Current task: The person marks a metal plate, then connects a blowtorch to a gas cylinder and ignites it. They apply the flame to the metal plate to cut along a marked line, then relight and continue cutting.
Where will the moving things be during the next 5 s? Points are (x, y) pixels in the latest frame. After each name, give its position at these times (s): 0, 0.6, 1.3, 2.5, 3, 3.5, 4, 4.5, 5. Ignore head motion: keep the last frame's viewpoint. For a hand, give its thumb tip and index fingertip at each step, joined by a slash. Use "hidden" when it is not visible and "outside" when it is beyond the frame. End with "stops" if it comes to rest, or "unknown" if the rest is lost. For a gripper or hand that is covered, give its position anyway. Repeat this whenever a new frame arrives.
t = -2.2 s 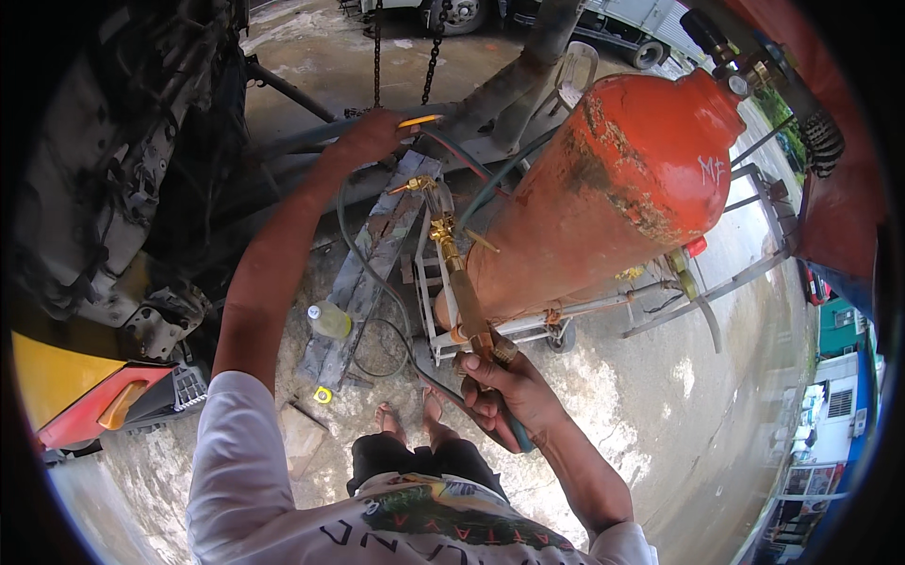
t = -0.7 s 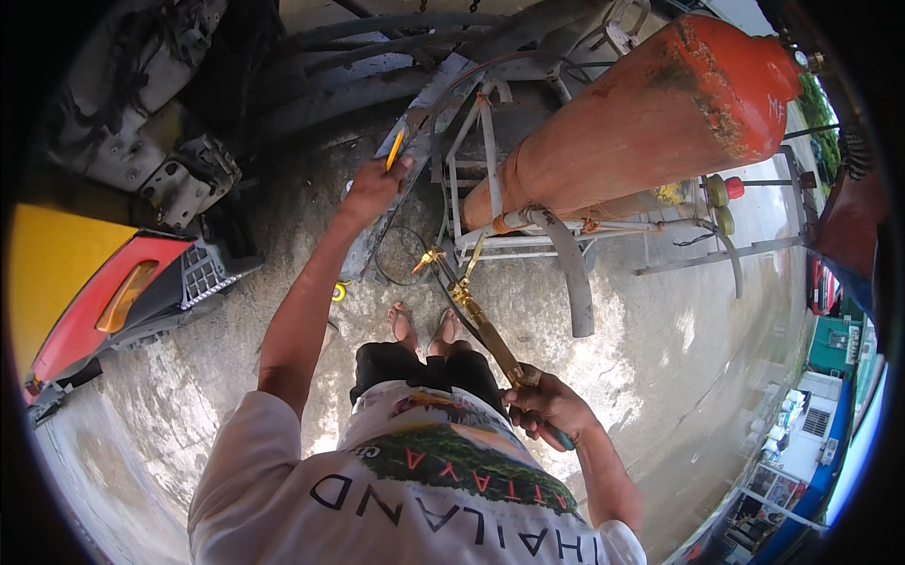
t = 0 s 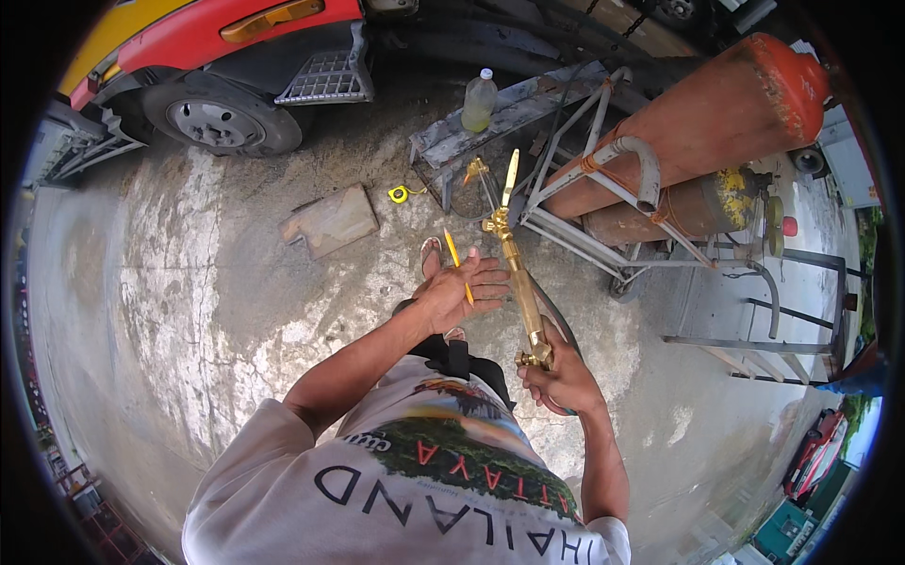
brass cutting torch: (515, 266) (218, 355) (107, 414) (90, 340) (123, 306) (288, 286) (412, 227) (494, 303) (484, 290)
red and green twin gas hose: (561, 328) (372, 402) (278, 431) (351, 399) (340, 418) (357, 396) (418, 356) (466, 283) (500, 293)
yellow pencil: (457, 264) (189, 386) (101, 436) (76, 361) (135, 332) (235, 293) (354, 241) (428, 150) (433, 144)
left hand: (468, 248)/(491, 266) (194, 349)/(209, 332) (92, 421)/(86, 404) (73, 345)/(80, 335) (110, 299)/(119, 290) (280, 268)/(294, 272) (373, 260)/(373, 268) (427, 170)/(424, 175) (426, 190)/(417, 195)
right hand: (522, 373)/(530, 323) (343, 363)/(372, 341) (423, 419)/(434, 441) (479, 268)/(489, 245) (475, 395)/(484, 389) (301, 311)/(313, 307) (396, 268)/(410, 276) (479, 326)/(486, 348) (471, 316)/(478, 334)

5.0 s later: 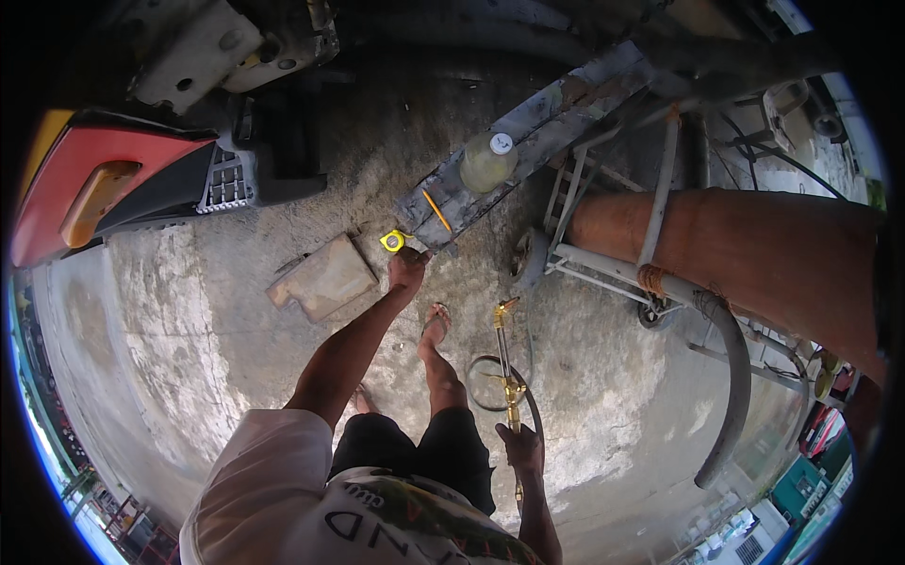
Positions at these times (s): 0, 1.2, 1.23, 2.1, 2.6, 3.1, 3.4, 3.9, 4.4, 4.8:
brass cutting torch: (511, 393) (171, 543) (172, 538) (242, 506) (243, 500) (237, 499) (229, 497) (223, 492) (209, 483) (196, 487)
red and green twin gas hose: (529, 395) outside outside (345, 528) (339, 525) (341, 521) (334, 522) (311, 523) (290, 521) (314, 513)
left hand: (433, 257)/(422, 261) (193, 548)/(188, 535) (193, 542)/(187, 530) (278, 515)/(268, 506) (277, 508)/(272, 506) (267, 505)/(264, 504) (260, 505)/(257, 502) (252, 501)/(249, 500) (232, 495)/(233, 492) (220, 493)/(219, 484)
right hand: (498, 429)/(506, 441) (329, 484)/(345, 459) (364, 461)/(387, 440) (453, 457)/(455, 448) (446, 467)/(440, 462) (448, 471)/(440, 467) (432, 473)/(432, 462) (424, 476)/(424, 465) (416, 474)/(417, 464) (409, 461)/(415, 453)

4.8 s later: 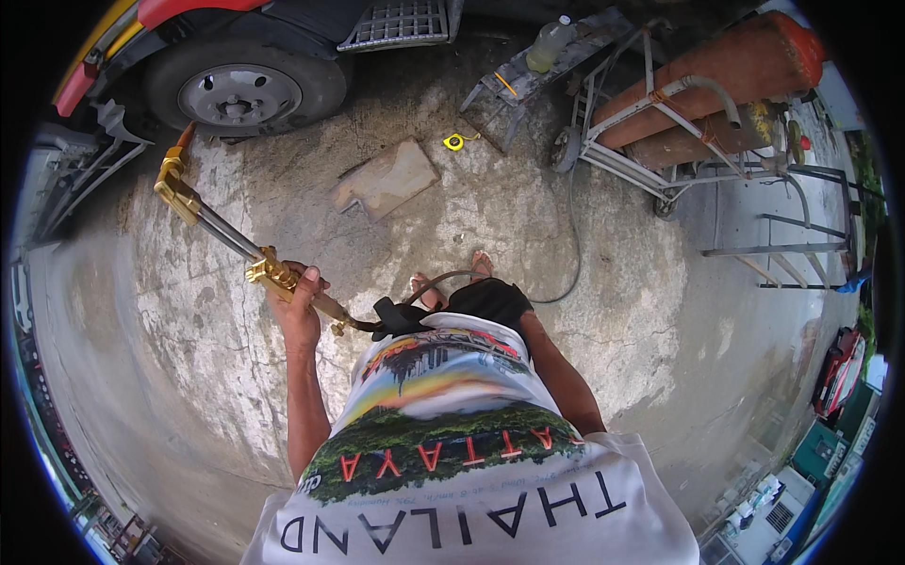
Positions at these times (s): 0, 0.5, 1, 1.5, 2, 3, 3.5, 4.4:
brass cutting torch: (271, 273) (260, 247) (279, 220) (278, 213) (302, 209) (366, 230) stops
red and green twin gas hose: (452, 275) (496, 267) (505, 265) (511, 263) (492, 256) (522, 237) stops
left hand: (314, 270)/(309, 270) (295, 249)/(291, 249) (313, 228)/(306, 227) (312, 220)/(308, 218) (340, 215)/(333, 216) (413, 231)/(395, 240) stops
right hand: (503, 308)/(504, 306) (476, 313)/(478, 311) (478, 316)/(478, 312) (530, 307)/(522, 310) (527, 319)/(525, 316) (529, 312)/(535, 298) (536, 298)/(537, 294) (516, 317)/(518, 301)

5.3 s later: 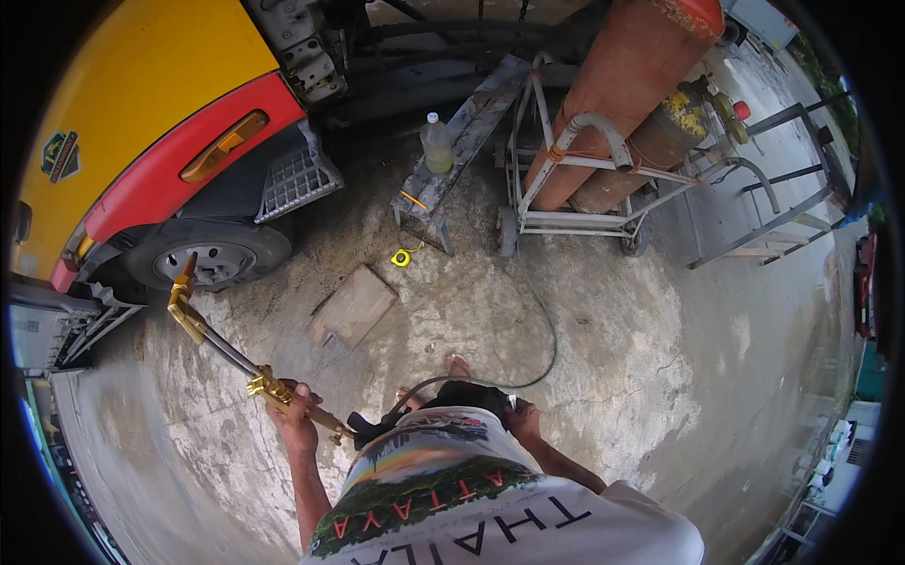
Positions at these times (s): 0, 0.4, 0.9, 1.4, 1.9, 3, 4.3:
brass cutting torch: (270, 388) (283, 383) (230, 397) (210, 372) (209, 347) (331, 339) (419, 273)
red and green twin gas hose: (460, 379) (404, 377) (317, 356) (267, 322) (268, 299) (383, 323) (429, 361)
cigarette pack: (512, 403) (535, 368) (330, 218) (312, 171) (317, 169) hidden hidden
small patterned lighter: hidden hidden hidden hidden hidden (334, 326) (404, 303)
left hand: (302, 384)/(300, 384) (313, 381)/(311, 384) (250, 387)/(254, 388) (221, 359)/(227, 366) (220, 336)/(226, 344) (344, 330)/(348, 331) (409, 300)/(411, 303)
right hand: (506, 403)/(510, 407) (537, 368)/(533, 370) (327, 209)/(330, 211) (302, 168)/(315, 165) (330, 150)/(339, 137) (358, 340)/(368, 339) (436, 278)/(426, 297)

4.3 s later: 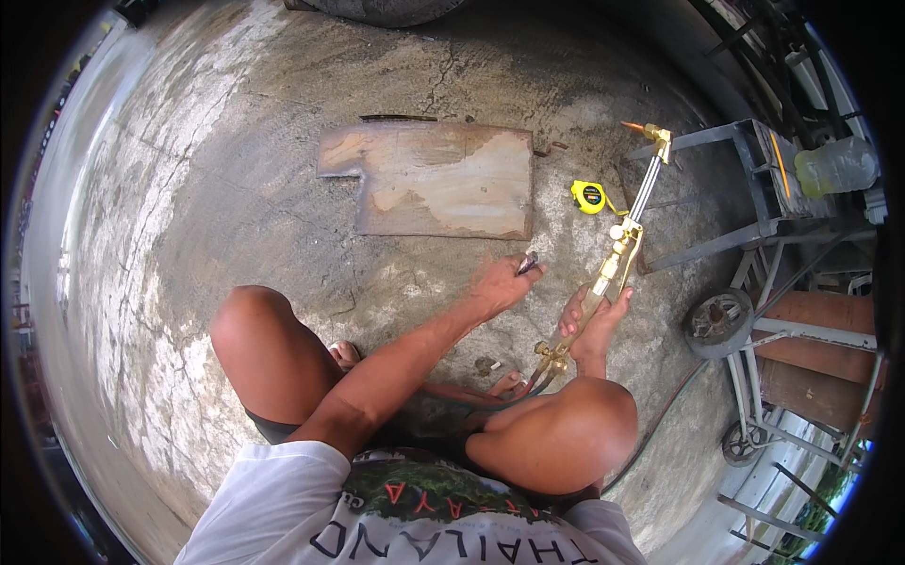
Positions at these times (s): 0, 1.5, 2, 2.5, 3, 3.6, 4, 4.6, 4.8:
brass cutting torch: (618, 254) (622, 224) (619, 203) (619, 204) (621, 208) (623, 215) (636, 221) (628, 225) (610, 233)
red and green twin gas hose: (474, 400) (459, 388) (462, 381) (385, 372) (387, 370) (471, 383) (468, 396) (471, 397) (450, 401)
small patterned lighter: (526, 264) (532, 323) (525, 298) (560, 362) (559, 353) (546, 299) (535, 334) (529, 305) (500, 177)
left hand: (543, 270)/(531, 275) (545, 324)/(557, 304) (547, 301)/(539, 292) (563, 345)/(580, 312) (557, 334)/(559, 317) (556, 315)/(544, 292) (544, 336)/(552, 314) (552, 307)/(534, 306) (522, 183)/(499, 194)
right hand: (635, 291)/(582, 299) (651, 245)/(597, 253) (648, 224)/(591, 235) (645, 225)/(588, 237) (644, 235)/(587, 243) (645, 242)/(586, 251) (656, 257)/(601, 270) (653, 261)/(592, 275) (635, 268)/(576, 286)

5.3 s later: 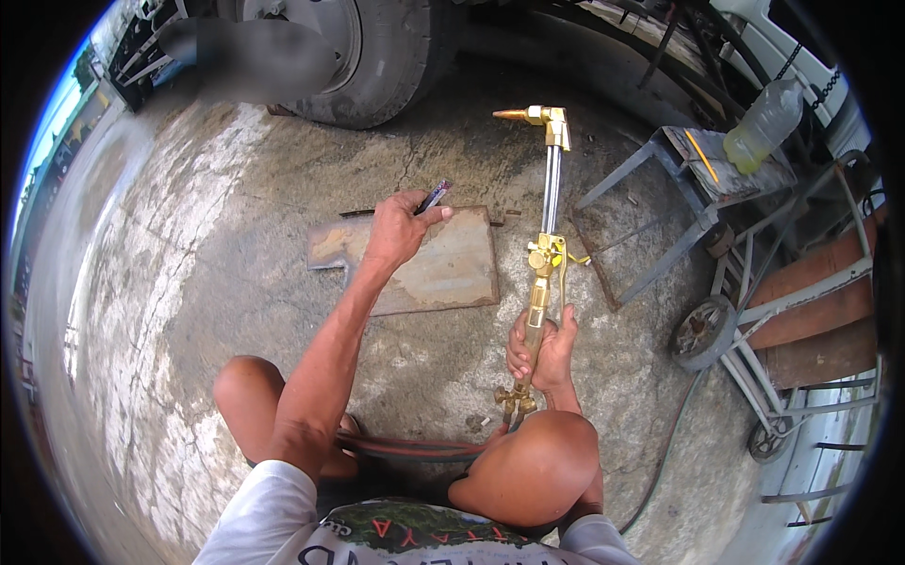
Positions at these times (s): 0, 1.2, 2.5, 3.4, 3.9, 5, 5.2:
brass cutting torch: (543, 275) (519, 284) (512, 278) (510, 275) (519, 227) (501, 230) (506, 240)
red and green twin gas hose: (417, 452) (410, 451) (417, 451) (414, 452) (450, 438) (421, 438) (412, 428)
small patterned lighter: (434, 196) (425, 152) (433, 145) (438, 174) (468, 355) (442, 327) (447, 92)
left hand: (447, 210)/(424, 212) (424, 170)/(419, 166) (458, 137)/(439, 178) (459, 168)/(440, 200) (494, 352)/(500, 354) (461, 312)/(449, 288) (489, 101)/(440, 88)
right hand: (576, 305)/(524, 337) (554, 308)/(504, 345) (551, 305)/(502, 343) (549, 299)/(501, 339) (557, 250)/(506, 287) (536, 252)/(490, 291) (532, 258)/(494, 294)

